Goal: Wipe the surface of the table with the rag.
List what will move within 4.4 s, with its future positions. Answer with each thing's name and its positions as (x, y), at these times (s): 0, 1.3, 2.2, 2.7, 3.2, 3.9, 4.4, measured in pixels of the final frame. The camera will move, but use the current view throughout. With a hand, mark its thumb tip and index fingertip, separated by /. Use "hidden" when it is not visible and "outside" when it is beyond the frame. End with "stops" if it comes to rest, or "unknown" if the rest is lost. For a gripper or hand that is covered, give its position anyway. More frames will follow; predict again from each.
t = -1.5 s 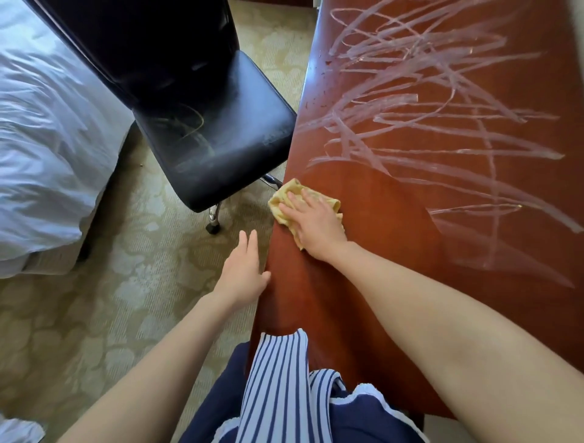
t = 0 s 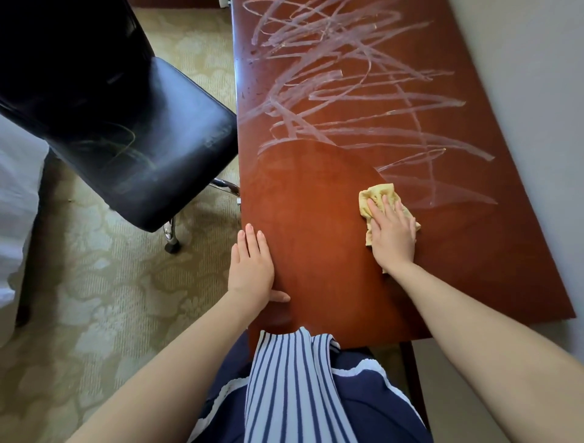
yellow rag: (383, 210) (262, 318) (497, 216) (408, 207) (470, 271) (505, 208) (377, 185)
left hand: (290, 295)/(257, 227) (267, 273)/(254, 243) (370, 247)/(342, 188) stops
right hand: (373, 218)/(369, 198) (269, 340)/(265, 324) (499, 210)/(505, 201) (396, 209)/(395, 200) (466, 277)/(470, 261) (507, 201)/(505, 192) (366, 192)/(364, 179)

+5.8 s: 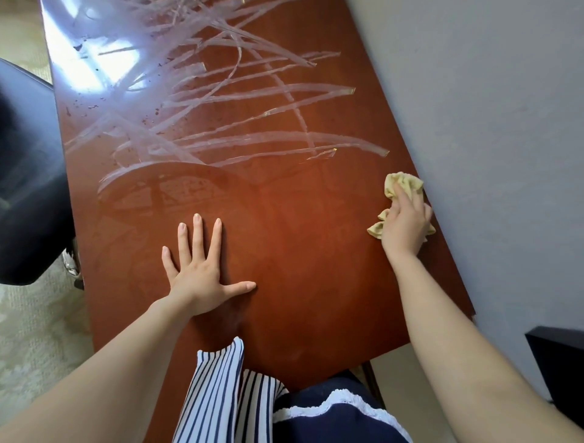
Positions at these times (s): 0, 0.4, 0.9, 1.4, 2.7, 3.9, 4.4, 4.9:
yellow rag: (400, 203) (373, 258) (370, 259) (393, 183) (436, 246) (297, 244) (344, 162) (246, 131)
right hand: (396, 202)/(397, 184) (356, 268)/(365, 239) (369, 270)/(376, 251) (391, 183)/(402, 172) (424, 248)/(439, 248) (296, 265)/(296, 249) (340, 170)/(345, 165) (244, 141)/(249, 136)

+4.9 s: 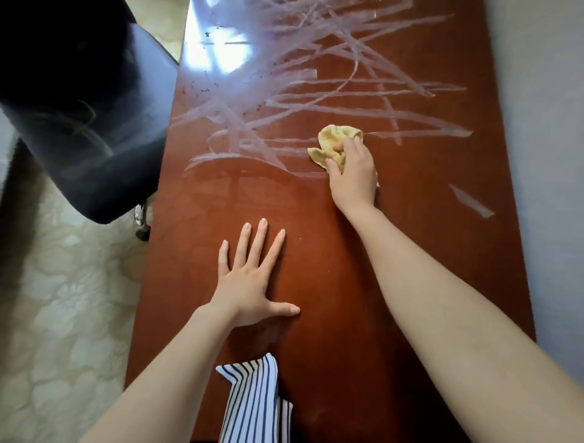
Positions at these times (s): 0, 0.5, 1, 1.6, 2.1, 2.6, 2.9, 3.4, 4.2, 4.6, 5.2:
yellow rag: (336, 148) (261, 192) (174, 293) (207, 294) (351, 211) (307, 230) (247, 205) (179, 168) (297, 130) (197, 141) (285, 177)
left hand: (301, 309)/(280, 228) (224, 281)/(236, 252) (37, 322)/(64, 301) (127, 294)/(164, 262) (184, 247)/(241, 210) (186, 239)/(245, 216) (170, 176)/(221, 146) (141, 126)/(193, 69) (166, 136)/(198, 74) (161, 139)/(196, 73) (162, 127)/(198, 73)
right hand: (330, 158)/(336, 153) (261, 208)/(265, 196) (164, 312)/(176, 296) (196, 314)/(200, 300) (339, 217)/(352, 216) (287, 231)/(302, 230) (225, 207)/(246, 201) (165, 192)/(173, 166) (280, 145)/(293, 129) (186, 161)/(189, 139) (276, 191)/(289, 175)

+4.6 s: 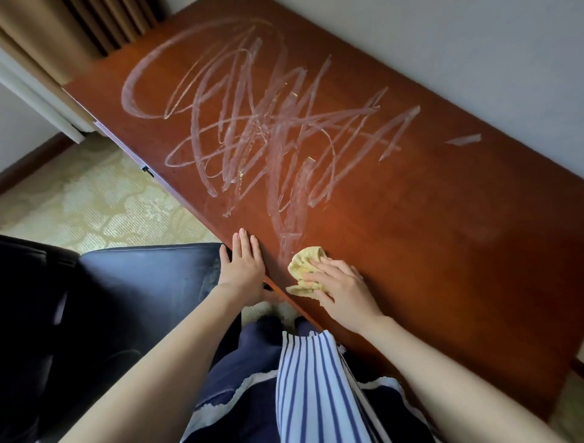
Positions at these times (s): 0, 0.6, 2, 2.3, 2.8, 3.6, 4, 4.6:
yellow rag: (308, 271) (379, 232) (459, 237) (502, 172) (454, 129) (533, 197) (521, 145) (414, 164)
left hand: (285, 296)/(251, 233) (275, 289)/(252, 232) (386, 208)/(386, 184) (389, 188)/(383, 168) (385, 191)/(381, 170) (388, 188)/(381, 168) (386, 190)/(380, 170) (381, 188)/(379, 169)
right hand: (317, 290)/(303, 276) (386, 246)/(378, 228) (460, 257)/(458, 236) (500, 184)/(500, 171) (450, 141)/(453, 126) (528, 209)/(532, 197) (514, 152)/(525, 140) (412, 179)/(408, 168)

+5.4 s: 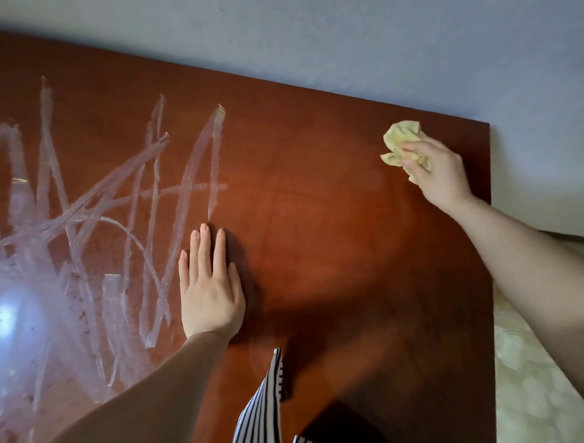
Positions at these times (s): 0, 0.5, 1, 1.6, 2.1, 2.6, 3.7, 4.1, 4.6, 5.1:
yellow rag: (405, 147) (376, 113) (241, 127) (257, 268) (253, 400) outside (329, 333) (304, 322) (292, 225) (321, 115)
left hand: (227, 261)/(214, 230) (229, 260)/(216, 229) (230, 261)/(217, 230) (227, 290)/(224, 269) (237, 367)/(217, 350) (223, 440)/(236, 423) (242, 375)/(247, 340) (225, 366)/(218, 326) (217, 260)/(192, 224) (215, 248)/(189, 216)
right hand: (406, 163)/(400, 146) (373, 122)/(373, 108) (250, 142)/(235, 130) (257, 288)/(247, 269) (260, 375)/(240, 369) (250, 440)/(255, 431) (280, 362)/(270, 341) (281, 377)/(267, 336) (277, 240)/(263, 222) (303, 91)/(308, 77)

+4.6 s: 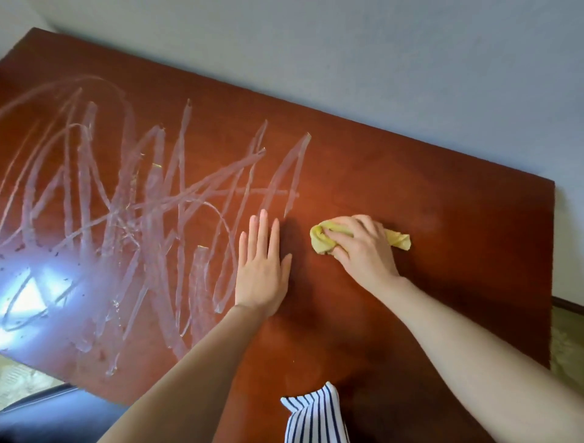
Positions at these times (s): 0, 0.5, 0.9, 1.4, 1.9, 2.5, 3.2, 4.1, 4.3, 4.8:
yellow rag: (351, 237) (389, 152) (314, 157) (349, 232) (421, 163) (339, 228) (462, 187) (355, 250) (423, 242) (479, 177)
right hand: (335, 248)/(327, 229) (377, 131)/(382, 121) (297, 164)/(291, 153) (339, 239)/(325, 230) (401, 150)/(406, 138) (320, 234)/(314, 217) (443, 177)/(449, 167) (340, 255)/(333, 242) (407, 242)/(406, 231) (466, 157)/(473, 153)

